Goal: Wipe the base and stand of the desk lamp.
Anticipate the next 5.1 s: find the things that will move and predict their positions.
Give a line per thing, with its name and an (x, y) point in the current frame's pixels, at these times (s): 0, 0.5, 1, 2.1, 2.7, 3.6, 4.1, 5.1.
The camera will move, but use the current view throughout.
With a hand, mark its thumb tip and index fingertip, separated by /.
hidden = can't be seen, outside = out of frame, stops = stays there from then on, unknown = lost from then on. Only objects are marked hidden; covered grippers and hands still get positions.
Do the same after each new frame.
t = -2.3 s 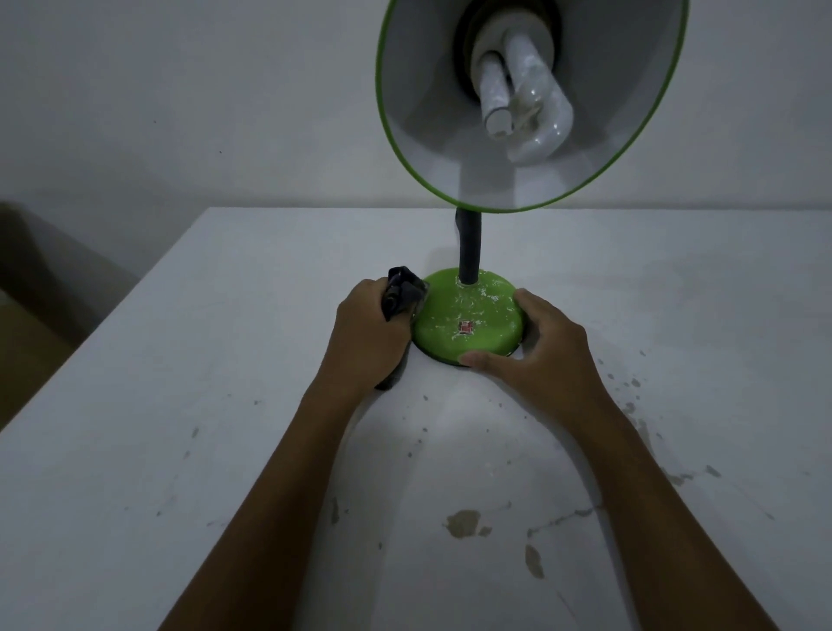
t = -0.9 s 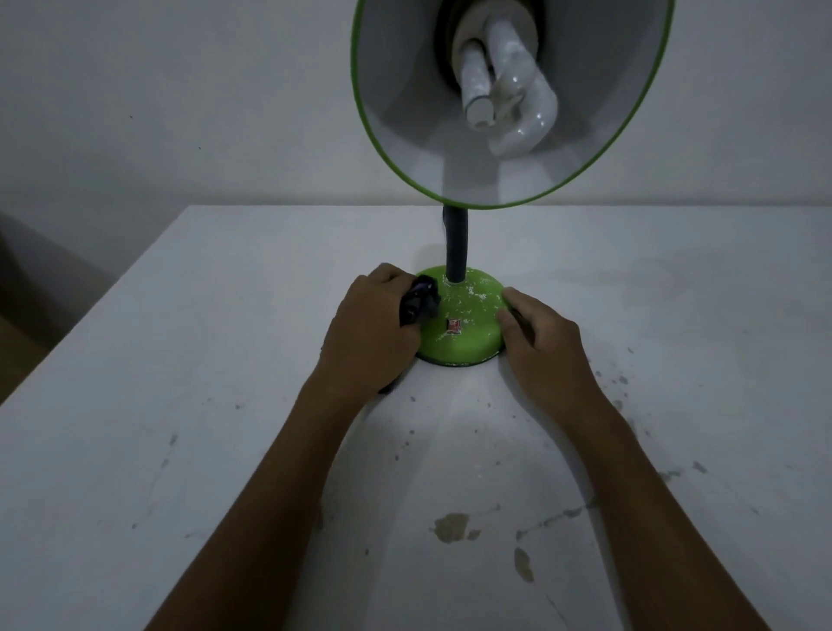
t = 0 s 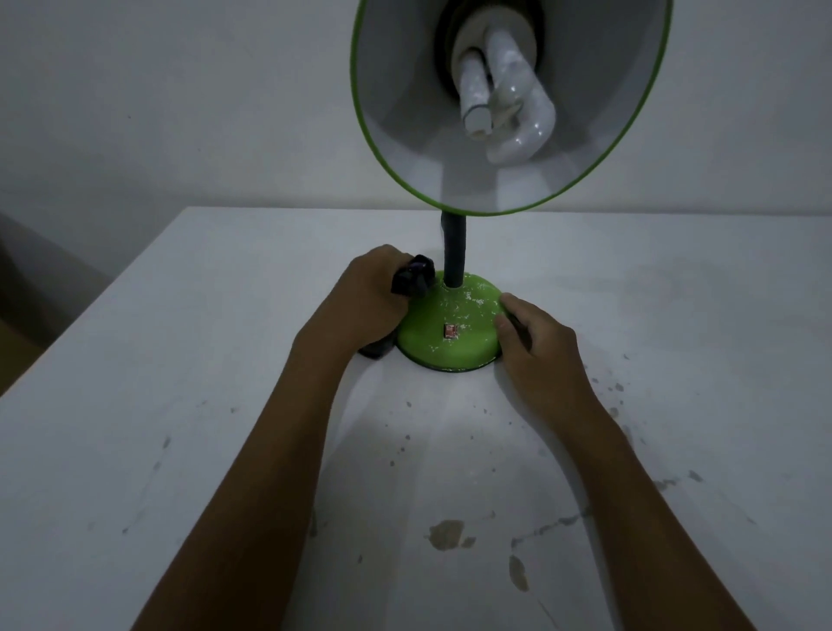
dark cleaning cloth: (412, 278) (418, 273) (412, 275) (416, 276) (430, 290) (413, 267) (422, 278) (415, 281)
left hand: (398, 280)/(409, 281) (402, 282)/(410, 276) (396, 282)/(409, 273) (398, 282)/(408, 283) (408, 294)/(438, 277) (402, 276)/(409, 272) (428, 281)/(427, 284) (422, 289)/(414, 289)
right hand: (505, 319)/(499, 309) (503, 317)/(501, 297) (502, 318)/(499, 293) (501, 317)/(501, 291) (503, 316)/(503, 290) (506, 318)/(500, 301) (506, 316)/(502, 294) (503, 316)/(501, 290)

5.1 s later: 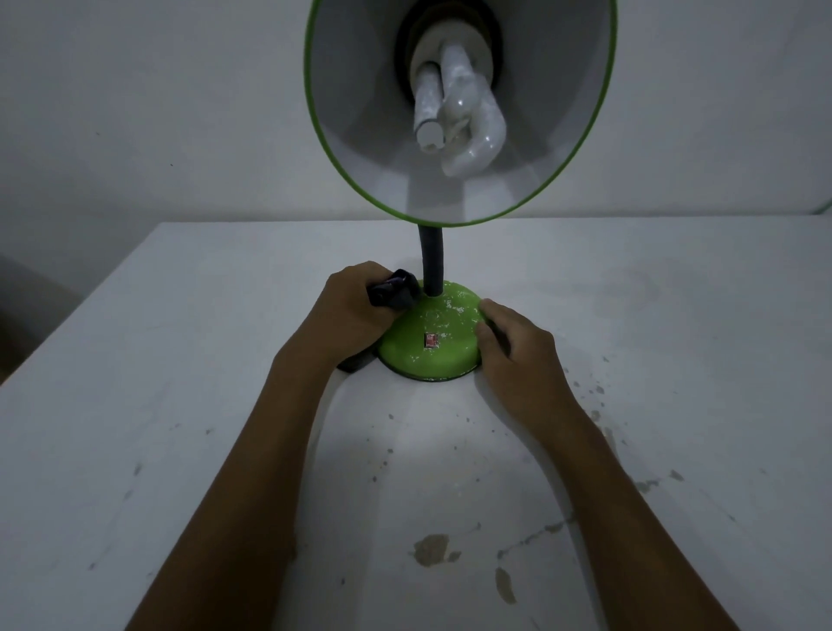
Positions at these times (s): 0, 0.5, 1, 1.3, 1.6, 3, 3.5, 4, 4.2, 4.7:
dark cleaning cloth: (394, 291) (404, 294) (390, 330) (405, 317) (389, 335) (477, 263) (483, 282) (461, 267) (461, 267) (469, 264)
left hand: (401, 300)/(394, 299) (407, 297)/(396, 307) (384, 340)/(397, 329) (396, 329)/(412, 308) (389, 346)/(397, 335) (477, 360)/(406, 270) (471, 358)/(402, 267) stops
right hand: (483, 323)/(480, 298) (482, 324)/(482, 299) (485, 325)/(482, 300) (484, 325)/(481, 299) (483, 326)/(481, 299) (465, 258)/(453, 256) (497, 284)/(461, 273) (455, 268)/(441, 241) (458, 267)/(447, 251) (481, 270)/(456, 242)

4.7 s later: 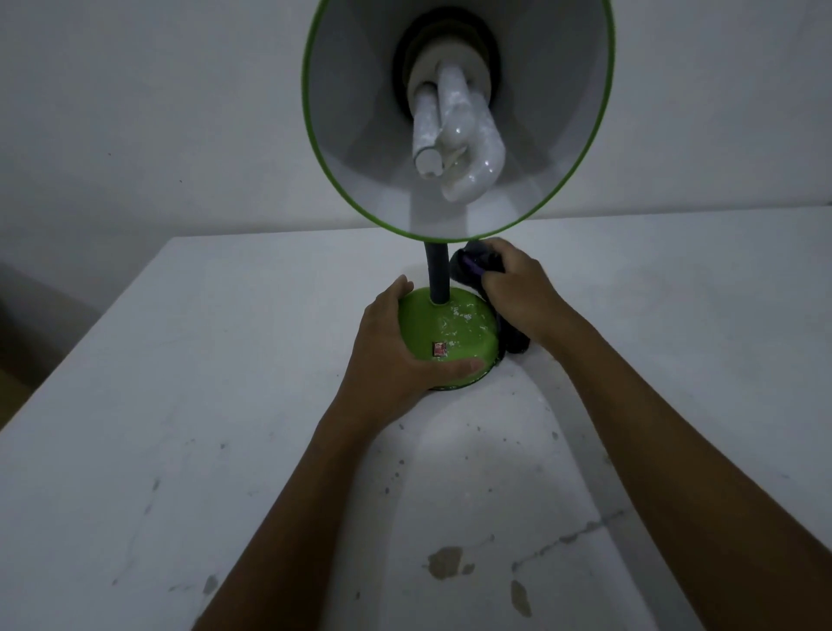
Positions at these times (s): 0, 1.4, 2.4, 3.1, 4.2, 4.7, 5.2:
dark cleaning cloth: (476, 271) (506, 336) (473, 328) (459, 314) (462, 304) (474, 313) (425, 315)
left hand: (480, 365)/(409, 279) (466, 384)/(411, 283) (450, 387)/(404, 283) (451, 386)/(405, 285) (451, 384)/(405, 284) (442, 325)/(417, 295) (444, 290)/(442, 283)
right hand: (488, 276)/(462, 249) (523, 338)/(482, 329) (483, 339)/(455, 312) (472, 315)/(444, 311) (475, 311)/(457, 304) (475, 315)/(453, 299) (437, 323)/(406, 268)

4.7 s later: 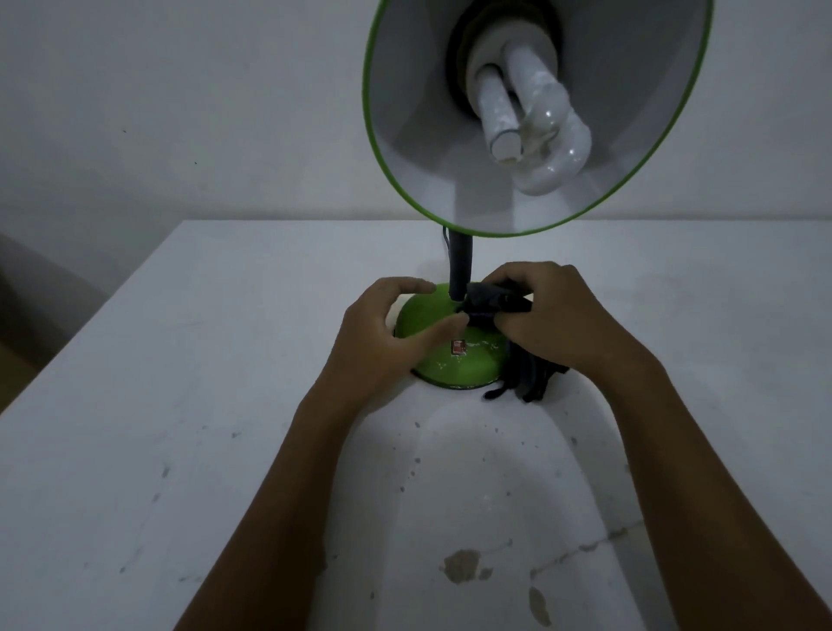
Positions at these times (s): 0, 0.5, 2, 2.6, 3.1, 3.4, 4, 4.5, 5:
dark cleaning cloth: (495, 312) (449, 312) (428, 287) (428, 293) (437, 310) (442, 317) (430, 338) (397, 308) (409, 342)
left hand: (464, 324)/(438, 292) (469, 287)/(465, 281) (445, 291)/(416, 310) (449, 294)/(424, 311) (451, 310)/(458, 306) (456, 316)/(469, 308) (440, 337)/(451, 326) (406, 308)/(398, 308) (414, 353)/(426, 333)
right hand: (496, 315)/(475, 297) (460, 321)/(431, 263) (509, 300)/(493, 290) stops

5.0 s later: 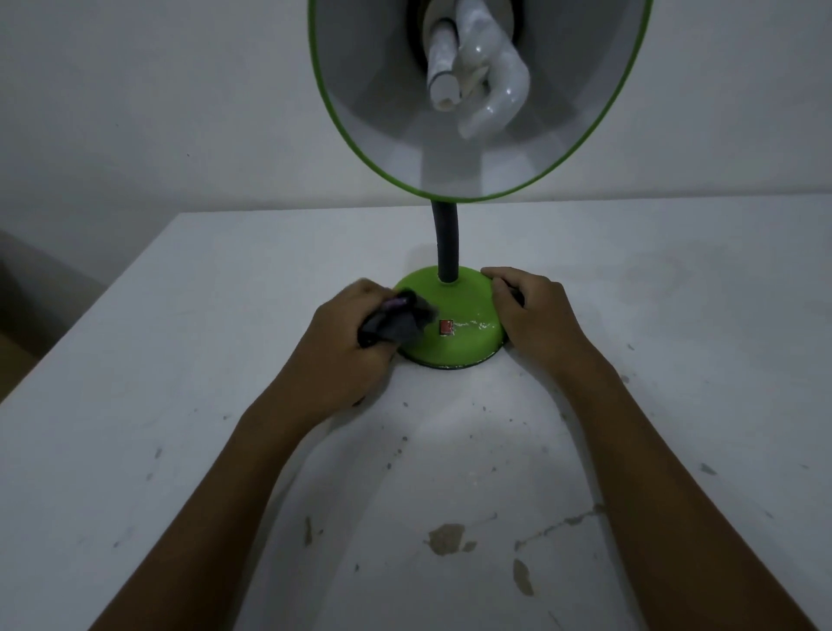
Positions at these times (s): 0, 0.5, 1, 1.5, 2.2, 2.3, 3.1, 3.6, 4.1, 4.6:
dark cleaning cloth: (395, 320) (425, 329) (420, 331) (452, 304) (488, 324) (475, 335) (431, 336) (430, 343) (398, 335) (365, 303)
left hand: (401, 331)/(412, 311) (426, 337)/(452, 317) (408, 339)/(446, 316) (464, 303)/(459, 295) (504, 336)/(507, 310) (492, 346)/(499, 319) (411, 345)/(458, 321) (435, 349)/(464, 343) (385, 352)/(413, 351) (363, 315)/(375, 312)
right hand: (500, 279)/(483, 271) (499, 281)/(487, 269) (496, 281)/(484, 269) (507, 275)/(481, 275) (537, 252)/(485, 277) (535, 253)/(485, 277) (490, 289)/(488, 270) stops

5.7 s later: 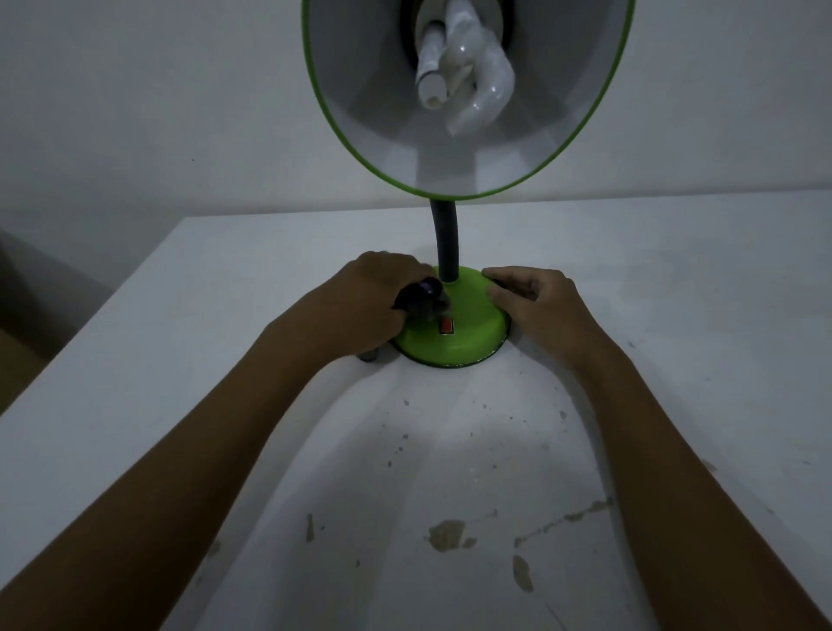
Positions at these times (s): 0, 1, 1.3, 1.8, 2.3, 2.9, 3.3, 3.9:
dark cleaning cloth: (419, 299) (438, 318) (440, 306) (439, 306) (412, 315) (434, 344) (424, 345) (415, 340)
left hand: (397, 304)/(436, 283) (419, 311)/(461, 320) (418, 296)/(457, 302) (410, 299)/(457, 297) (389, 322)/(433, 307) (430, 355)/(450, 332) (407, 356)/(440, 332) (402, 356)/(433, 328)

